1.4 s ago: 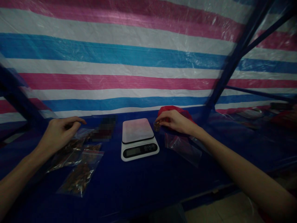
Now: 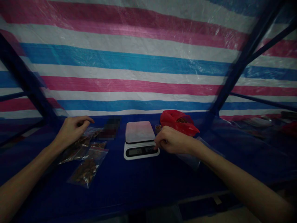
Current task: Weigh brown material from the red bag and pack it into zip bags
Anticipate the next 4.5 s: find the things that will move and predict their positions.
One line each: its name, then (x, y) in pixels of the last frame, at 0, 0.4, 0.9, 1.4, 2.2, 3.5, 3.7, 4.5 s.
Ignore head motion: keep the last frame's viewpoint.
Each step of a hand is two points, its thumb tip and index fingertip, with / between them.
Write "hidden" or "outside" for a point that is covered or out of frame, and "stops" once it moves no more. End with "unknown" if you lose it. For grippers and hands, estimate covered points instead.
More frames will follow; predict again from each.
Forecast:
small clear plastic cup: (158, 128) (158, 128) (157, 123) (144, 129) (144, 129) hidden hidden (144, 128)
clear zip bag: (188, 159) (188, 159) (188, 159) (188, 159) (183, 154) hidden hidden (133, 131)
left hand: (90, 122)/(93, 124) (89, 122)/(93, 124) (91, 123)/(95, 125) (93, 123)/(96, 126) (111, 139)/(119, 136) (132, 130)/(141, 120) (131, 134)/(139, 126) (129, 126)/(131, 125)
right hand: (164, 144)/(158, 153) (160, 131)/(154, 118) (155, 128)/(151, 111) (150, 124)/(146, 111) (170, 148)/(172, 150) (135, 140)/(128, 135) (129, 145)/(126, 140) (142, 130)/(142, 123)

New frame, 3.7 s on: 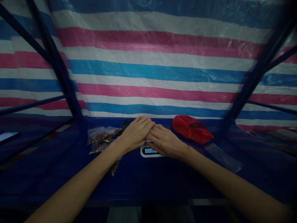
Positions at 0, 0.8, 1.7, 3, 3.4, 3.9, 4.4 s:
small clear plastic cup: hidden (159, 130) (154, 126) (142, 122) (169, 113) (171, 130) hidden
clear zip bag: hidden (151, 131) (151, 135) (141, 129) (140, 131) (140, 130) (153, 132)
left hand: (149, 134)/(155, 127) (146, 127)/(148, 126) (146, 131)/(147, 129) (148, 128)/(148, 126) (147, 119)/(149, 119) (142, 113)/(148, 116) (151, 122)/(150, 124)
right hand: (147, 143)/(144, 138) (156, 132)/(157, 126) (150, 131)/(155, 122) (146, 123)/(136, 126) (167, 113)/(160, 109) (167, 126)/(167, 123) (155, 123)/(153, 127)

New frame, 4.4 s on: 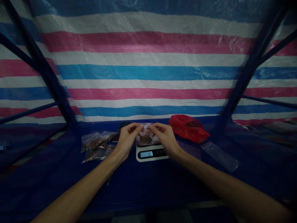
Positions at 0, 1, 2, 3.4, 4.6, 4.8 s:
clear zip bag: (146, 136) (149, 145) (93, 139) (82, 146) stops
left hand: (145, 126)/(144, 127) (151, 131)/(149, 135) (98, 127)/(93, 131) (112, 123)/(115, 115) (110, 122)/(113, 113) (113, 123)/(117, 114)
right hand: (148, 126)/(147, 130) (147, 129)/(150, 136) (190, 127)/(187, 130) (185, 123)/(181, 125) (181, 124)/(177, 123) (184, 123)/(179, 124)

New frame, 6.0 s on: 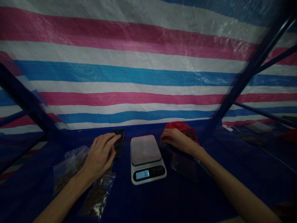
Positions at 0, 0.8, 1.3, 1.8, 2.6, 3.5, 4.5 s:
left hand: (113, 145)/(121, 135) (105, 140)/(111, 129) (108, 140)/(114, 128) (102, 140)/(109, 129) (101, 140)/(107, 129) (102, 138)/(107, 128) (100, 140)/(105, 127)
right hand: (163, 139)/(160, 141) (188, 124)/(185, 125) (170, 134)/(160, 133) (171, 138)/(160, 135) (190, 129)/(181, 131) (175, 132)/(169, 127) (170, 133)/(165, 135)

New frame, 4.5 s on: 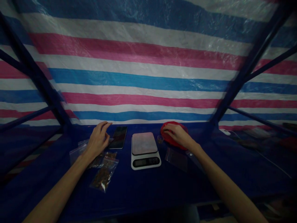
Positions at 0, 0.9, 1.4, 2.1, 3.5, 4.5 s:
left hand: (106, 133)/(112, 123) (107, 133)/(112, 123) (114, 134)/(118, 136) stops
right hand: (166, 131)/(162, 133) (174, 126)/(169, 126) (171, 130)/(167, 129) (178, 128)/(174, 128) (162, 138)/(158, 137) (163, 147)/(161, 146)

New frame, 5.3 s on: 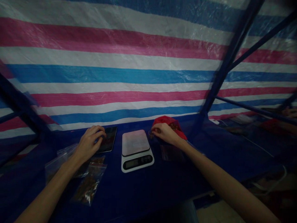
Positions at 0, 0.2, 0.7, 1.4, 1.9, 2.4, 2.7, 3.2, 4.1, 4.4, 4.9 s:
left hand: (102, 135)/(105, 137) (103, 136)/(106, 138) (104, 137)/(108, 138) (104, 138)/(109, 139) (100, 136)/(104, 138) (100, 136)/(105, 137) (101, 135)/(105, 137) (100, 136)/(104, 137) (104, 137)/(108, 139) (107, 138)/(111, 141) (108, 139)/(111, 140)
right hand: (153, 131)/(151, 131) (168, 116)/(164, 115) (166, 128)/(165, 128) (169, 122)/(166, 122) (164, 122)/(159, 121) (153, 131)/(147, 131) (151, 133)/(146, 132) (179, 118)/(174, 119) (163, 120)/(160, 121) (171, 130)/(167, 129) (168, 127)/(166, 130)

